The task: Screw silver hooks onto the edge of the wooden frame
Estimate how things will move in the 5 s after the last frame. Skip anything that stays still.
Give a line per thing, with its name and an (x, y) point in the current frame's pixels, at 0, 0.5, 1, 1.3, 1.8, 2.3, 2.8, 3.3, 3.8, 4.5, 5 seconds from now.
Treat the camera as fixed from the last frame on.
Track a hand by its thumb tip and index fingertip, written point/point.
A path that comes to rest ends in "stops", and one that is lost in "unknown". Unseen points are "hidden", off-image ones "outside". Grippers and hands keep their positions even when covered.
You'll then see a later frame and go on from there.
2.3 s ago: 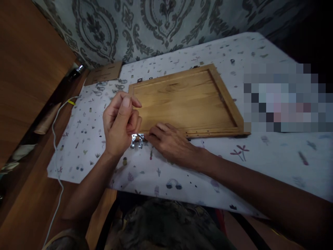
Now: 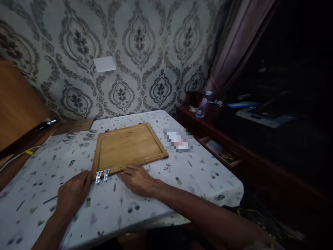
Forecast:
silver hook: hidden hidden hidden hidden hidden hidden (62, 143) (68, 139) (100, 189) (109, 169) (113, 168)
left hand: (88, 175)/(89, 178) (88, 175)/(88, 179) (89, 177)/(91, 180) (79, 168)/(80, 174) (66, 141)/(62, 138) (64, 147)/(61, 144) (64, 147)/(61, 143) (63, 143)/(66, 146) (94, 189)/(89, 195) (106, 159)/(110, 162) (103, 166)/(112, 169)
right hand: (121, 178)/(121, 177) (123, 177)/(121, 178) (111, 166)/(105, 170) (114, 164)/(106, 165) (116, 161)/(111, 161) (116, 159)/(111, 159) (117, 160)/(112, 160) (117, 160)/(107, 159) (112, 192)/(103, 193) (106, 174)/(114, 182) (107, 172)/(114, 179)

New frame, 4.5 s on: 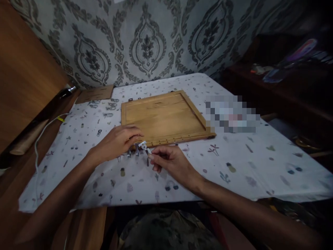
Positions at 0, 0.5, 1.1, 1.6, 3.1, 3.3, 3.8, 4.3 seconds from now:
left hand: (138, 135)/(142, 138) (133, 141)/(143, 145) (133, 142)/(143, 146) (134, 143)/(141, 144) (135, 143)/(143, 144) (134, 144)/(143, 144) (134, 140)/(141, 140) (139, 143)/(141, 143)
right hand: (144, 154)/(151, 161) (141, 150)/(148, 157) (140, 151)/(147, 157) (140, 151)/(148, 156) (159, 147)/(150, 145) stops

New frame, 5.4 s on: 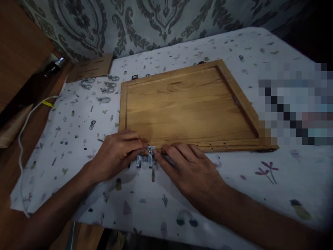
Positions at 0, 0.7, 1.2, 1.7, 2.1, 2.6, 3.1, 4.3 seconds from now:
yellow and black screwdriver: (100, 140) hidden hidden (116, 149) (135, 148) (140, 151) (129, 148) (131, 121)
silver hook: (151, 156) (150, 156) (150, 156) (150, 157) (150, 157) (150, 157) (150, 163) (150, 163)
left hand: (145, 148)/(146, 150) (145, 146)/(143, 152) (140, 141)/(142, 138) (72, 69)/(91, 104) (99, 79)/(133, 111) unknown
right hand: (170, 159)/(157, 152) (167, 163)/(154, 153) (166, 162)/(154, 154) (166, 161)/(154, 154) (165, 161)/(153, 153) (166, 162)/(154, 153) (136, 150)/(124, 117) (129, 139)/(143, 143)

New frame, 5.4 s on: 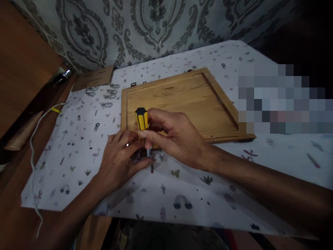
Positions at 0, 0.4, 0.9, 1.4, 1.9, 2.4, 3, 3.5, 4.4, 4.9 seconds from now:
yellow and black screwdriver: (143, 122) (166, 118) (165, 121) (161, 122) (166, 121) (168, 122) (165, 127) stops
left hand: (149, 155)/(147, 144) (151, 157)/(145, 146) (152, 157)/(145, 146) (153, 158)/(145, 146) (152, 158)/(149, 141) (153, 159)/(149, 143) (93, 118)/(94, 117) (85, 103)/(81, 100) (85, 106)/(82, 103) (87, 105)/(84, 102)
right hand: (138, 130)/(143, 132) (153, 129)/(162, 131) (152, 132)/(162, 134) (151, 132)/(156, 134) (154, 131)/(160, 134) (155, 132)/(163, 136) (156, 135)/(153, 132) (157, 134)/(153, 133) unknown

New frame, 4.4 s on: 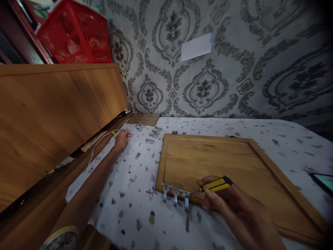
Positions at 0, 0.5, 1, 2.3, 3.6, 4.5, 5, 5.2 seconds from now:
yellow and black screwdriver: (214, 186) (214, 186) (215, 186) (219, 187) stops
left hand: (132, 135)/(130, 132) (133, 135)/(132, 132) (131, 135)/(130, 133) (188, 190)/(188, 194) (192, 193)/(187, 197) (185, 189)/(185, 196) (188, 190)/(190, 197) (190, 191)/(190, 200)

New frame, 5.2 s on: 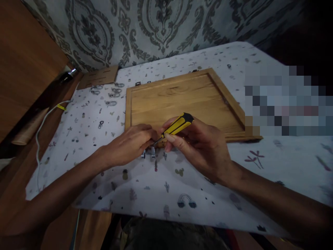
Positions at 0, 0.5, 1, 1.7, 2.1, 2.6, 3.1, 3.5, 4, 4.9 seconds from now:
left hand: (155, 139)/(157, 146) (152, 135)/(156, 140) (153, 139)/(154, 142) (133, 127)/(139, 128) (101, 108)/(100, 110) (92, 112)/(89, 109) (94, 106)/(90, 102) (90, 105)/(86, 101) unknown
right hand: (163, 137)/(170, 140) (163, 136)/(167, 136) (163, 136)/(168, 136) (165, 134)/(168, 137) (165, 129)/(168, 144) (166, 134)/(164, 135) (166, 135)/(163, 134) (165, 135)/(162, 134) (166, 136)/(163, 136) (163, 137)/(164, 137)

